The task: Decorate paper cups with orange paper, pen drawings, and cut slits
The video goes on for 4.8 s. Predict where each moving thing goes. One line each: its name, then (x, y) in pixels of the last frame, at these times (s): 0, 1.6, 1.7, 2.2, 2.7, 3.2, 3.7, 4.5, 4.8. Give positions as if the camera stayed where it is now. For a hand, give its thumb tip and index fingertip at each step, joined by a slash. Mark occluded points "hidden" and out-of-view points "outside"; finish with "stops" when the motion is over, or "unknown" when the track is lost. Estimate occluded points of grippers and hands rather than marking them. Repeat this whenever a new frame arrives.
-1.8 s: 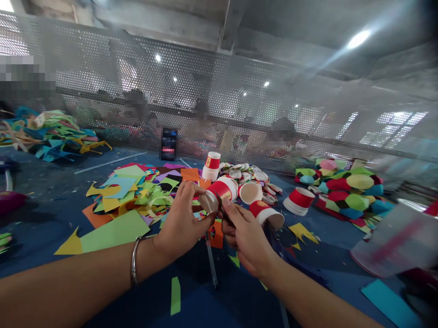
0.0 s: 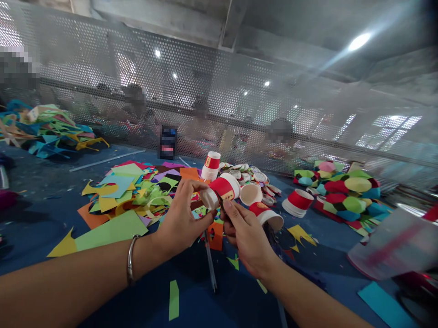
left hand: (214, 209)/(209, 191) (215, 199)/(211, 186) (215, 200)/(211, 186) (214, 208)/(212, 188) (212, 198)/(212, 187) (215, 210)/(212, 189) (213, 198)/(215, 185) (215, 203)/(211, 183) (216, 202)/(214, 185)

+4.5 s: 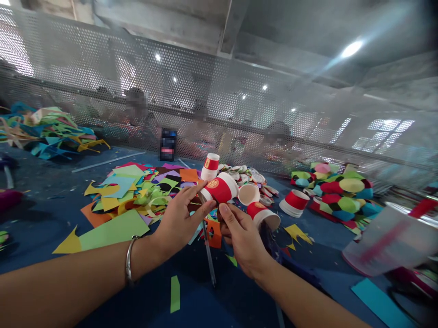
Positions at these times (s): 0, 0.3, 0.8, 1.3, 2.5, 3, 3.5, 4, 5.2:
left hand: (214, 202)/(211, 183) (216, 200)/(214, 184) (213, 198)/(205, 177) (210, 195)/(206, 174) (216, 205)/(211, 183) (215, 199)/(214, 180) (215, 200)/(211, 177) (214, 204)/(211, 179) (212, 195)/(215, 188)

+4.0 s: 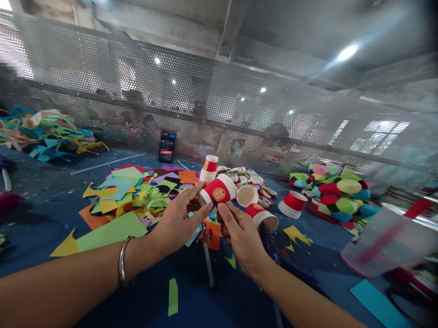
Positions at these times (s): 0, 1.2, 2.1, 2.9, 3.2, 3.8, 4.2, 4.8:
left hand: (212, 205)/(209, 181) (210, 197)/(213, 190) (215, 204)/(212, 186) (213, 208)/(214, 187) stops

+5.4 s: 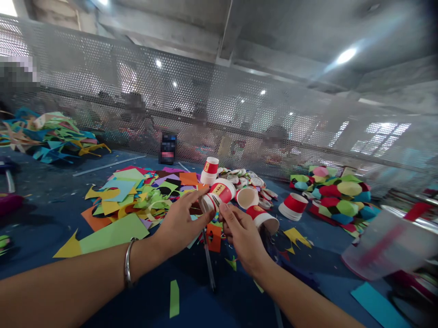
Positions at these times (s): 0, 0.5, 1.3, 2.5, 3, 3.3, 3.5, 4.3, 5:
red and white paper cup: (220, 193) (219, 211) (221, 200) (290, 201) (292, 204) stops
small metal scissors: (220, 207) (231, 205) (233, 204) (294, 183) (247, 194) (234, 204) (230, 207) (218, 218) (218, 217)
round white paper cup base: hidden (203, 202) (195, 192) (209, 207) (211, 203) (205, 201) (205, 203) stops
left hand: (213, 213)/(212, 190) (210, 208)/(207, 190) (199, 195)/(196, 184) (211, 215)/(214, 195) (210, 204)/(214, 196) (208, 194)/(209, 195) (209, 195)/(210, 199) (211, 199)/(209, 213) (210, 199)/(208, 209)
right hand: (222, 205)/(223, 222) (222, 206)/(224, 210) (227, 207)/(226, 205) (283, 182)/(285, 185) (244, 196)/(243, 197) (230, 209)/(228, 203) (226, 214)/(224, 209) (217, 223)/(218, 226) (217, 222)/(219, 225)

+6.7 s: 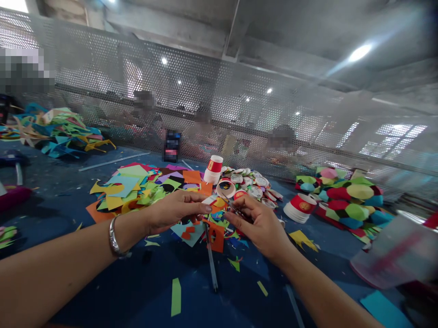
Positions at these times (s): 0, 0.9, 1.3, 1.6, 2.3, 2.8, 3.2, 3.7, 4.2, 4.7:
small metal scissors: (231, 210) (228, 216) (224, 211) (224, 215) (225, 220) (232, 210) (227, 211) (230, 216) (228, 216) (228, 209)
round white paper cup base: (208, 201) (209, 223) (208, 217) (208, 217) (208, 222) (207, 223) (209, 211) (213, 222) (218, 232) (208, 212)
left hand: (214, 212)/(214, 216) (215, 226)/(215, 231) (213, 222)/(206, 227) (212, 222)/(209, 228) (217, 228)/(207, 234) (217, 224)/(214, 224) (219, 214)/(213, 205) (224, 252)/(223, 231) (221, 228)/(221, 232) (207, 229)/(217, 202)
right hand: (225, 215)/(230, 213) (219, 220)/(219, 223) (220, 217)/(222, 216) (220, 219)/(220, 220) (220, 225)/(226, 231) (228, 208)/(229, 219) (219, 215)/(218, 215) (219, 221)/(223, 219) (219, 224)/(223, 223) (223, 212)/(222, 213)

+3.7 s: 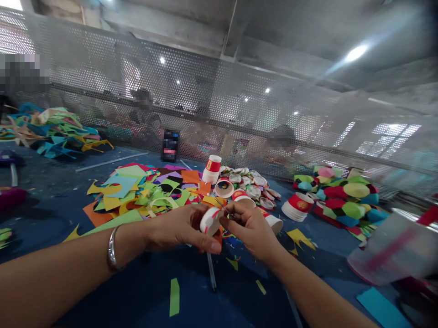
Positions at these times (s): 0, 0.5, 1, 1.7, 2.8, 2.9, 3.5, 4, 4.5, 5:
round white paper cup base: (211, 221) (216, 232) (207, 211) (204, 203) (207, 202) (206, 202) (206, 202) (206, 201) (203, 229) (203, 236)
left hand: (222, 252)/(222, 231) (219, 227)/(219, 232) (206, 229)/(215, 201) (202, 216)/(212, 194) (207, 216)/(214, 194) (207, 215)/(213, 194) (205, 216)/(215, 195) (205, 210)/(214, 191) (209, 229)/(206, 236) (210, 238)/(212, 237)
right hand: (218, 221)/(222, 219) (217, 224)/(221, 223) (222, 211)/(221, 213) (218, 214)/(217, 220) (216, 218)/(220, 227) (216, 217)/(220, 227) (220, 212)/(221, 223) (219, 212)/(222, 223) (214, 223)/(218, 223) (214, 226)/(216, 229)

